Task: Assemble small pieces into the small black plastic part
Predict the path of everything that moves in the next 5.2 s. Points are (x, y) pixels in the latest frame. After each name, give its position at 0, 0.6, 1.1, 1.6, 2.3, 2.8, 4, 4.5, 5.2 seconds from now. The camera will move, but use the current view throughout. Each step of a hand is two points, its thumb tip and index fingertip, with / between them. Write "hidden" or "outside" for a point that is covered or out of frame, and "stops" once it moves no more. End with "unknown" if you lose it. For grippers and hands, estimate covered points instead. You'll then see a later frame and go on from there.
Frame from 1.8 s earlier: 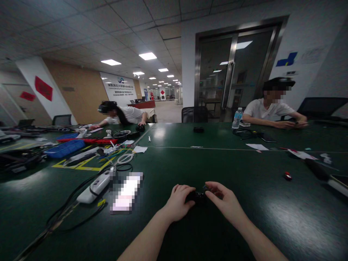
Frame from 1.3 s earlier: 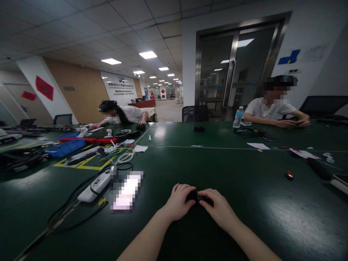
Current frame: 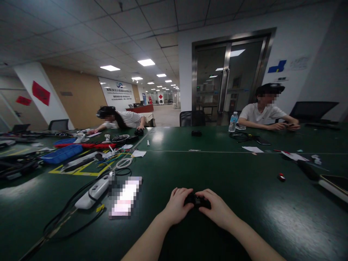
small gray piece: (198, 201) (196, 200) (198, 196) (197, 197) (198, 203) (198, 203) (215, 185) (220, 184) (224, 180)
left hand: (191, 205)/(194, 191) (190, 204)/(192, 193) (190, 191)/(187, 185) (185, 190)/(198, 190) (185, 191)/(200, 194) (186, 191)/(200, 195) (185, 191)/(197, 193) stops
right hand: (202, 209)/(194, 196) (202, 206)/(199, 191) (203, 201)/(201, 187) (204, 203)/(199, 189) (202, 208)/(195, 198) (202, 209)/(195, 202) (217, 187)/(214, 182) (223, 183)/(220, 180) (226, 180)/(224, 179)

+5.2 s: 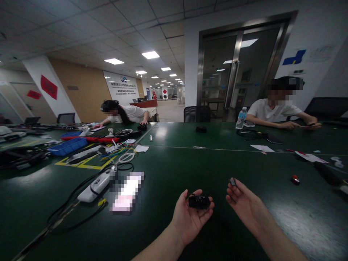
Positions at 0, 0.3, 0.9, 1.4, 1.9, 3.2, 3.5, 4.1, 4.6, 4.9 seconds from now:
small gray piece: (233, 181) (231, 182) (225, 183) (213, 192) (203, 205) (203, 206) (203, 206) (202, 204) stops
left hand: (189, 190)/(200, 192) (188, 189)/(200, 193) (188, 189)/(202, 193) (188, 188)/(203, 194) (188, 190)/(203, 194) (192, 194)/(192, 188) (197, 214)/(199, 192) (197, 207)/(202, 197) (195, 207)/(198, 194) (194, 205)/(198, 193)
right hand: (235, 181)/(232, 180) (234, 181)/(233, 180) (229, 186)/(228, 181) (214, 198)/(212, 189) (207, 210)/(201, 201) (207, 210)/(201, 201) (206, 211)/(201, 199) (207, 212)/(202, 194) (208, 212)/(200, 197) (206, 208)/(200, 200)

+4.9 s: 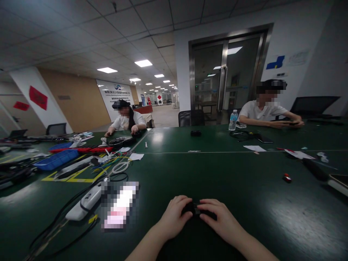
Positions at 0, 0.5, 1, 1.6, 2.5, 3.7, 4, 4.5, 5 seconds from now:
small gray piece: (197, 210) (198, 211) (198, 212) (198, 211) (198, 212) (213, 191) (217, 189) (223, 185) (224, 186)
right hand: (203, 216)/(196, 207) (201, 217)/(195, 208) (201, 219)/(195, 209) (201, 219)/(195, 208) (200, 216)/(195, 210) (216, 193)/(212, 187) (220, 190)/(217, 184) (225, 185)/(223, 184) (225, 185)/(224, 182)

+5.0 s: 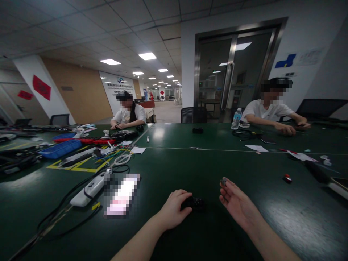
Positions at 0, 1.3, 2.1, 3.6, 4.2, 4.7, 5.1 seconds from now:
small gray piece: (224, 182) (203, 194) (197, 207) stops
right hand: (225, 182)/(224, 179) (204, 197)/(203, 189) (199, 210)/(193, 203) (200, 214)/(195, 202) (203, 213)/(198, 198) stops

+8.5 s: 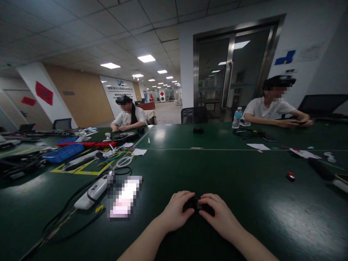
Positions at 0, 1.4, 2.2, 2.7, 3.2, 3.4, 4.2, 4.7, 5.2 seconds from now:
small gray piece: (199, 206) (199, 205) (211, 191) (225, 182) (232, 179) (233, 178) (231, 178) (220, 183) (203, 198)
right hand: (202, 212)/(198, 204) (202, 209)/(199, 202) (213, 195)/(210, 186) (226, 183)/(224, 179) (236, 179)/(234, 175) (237, 178)/(235, 174) (235, 178)/(233, 175) (222, 186)/(221, 179) (207, 202)/(204, 194)

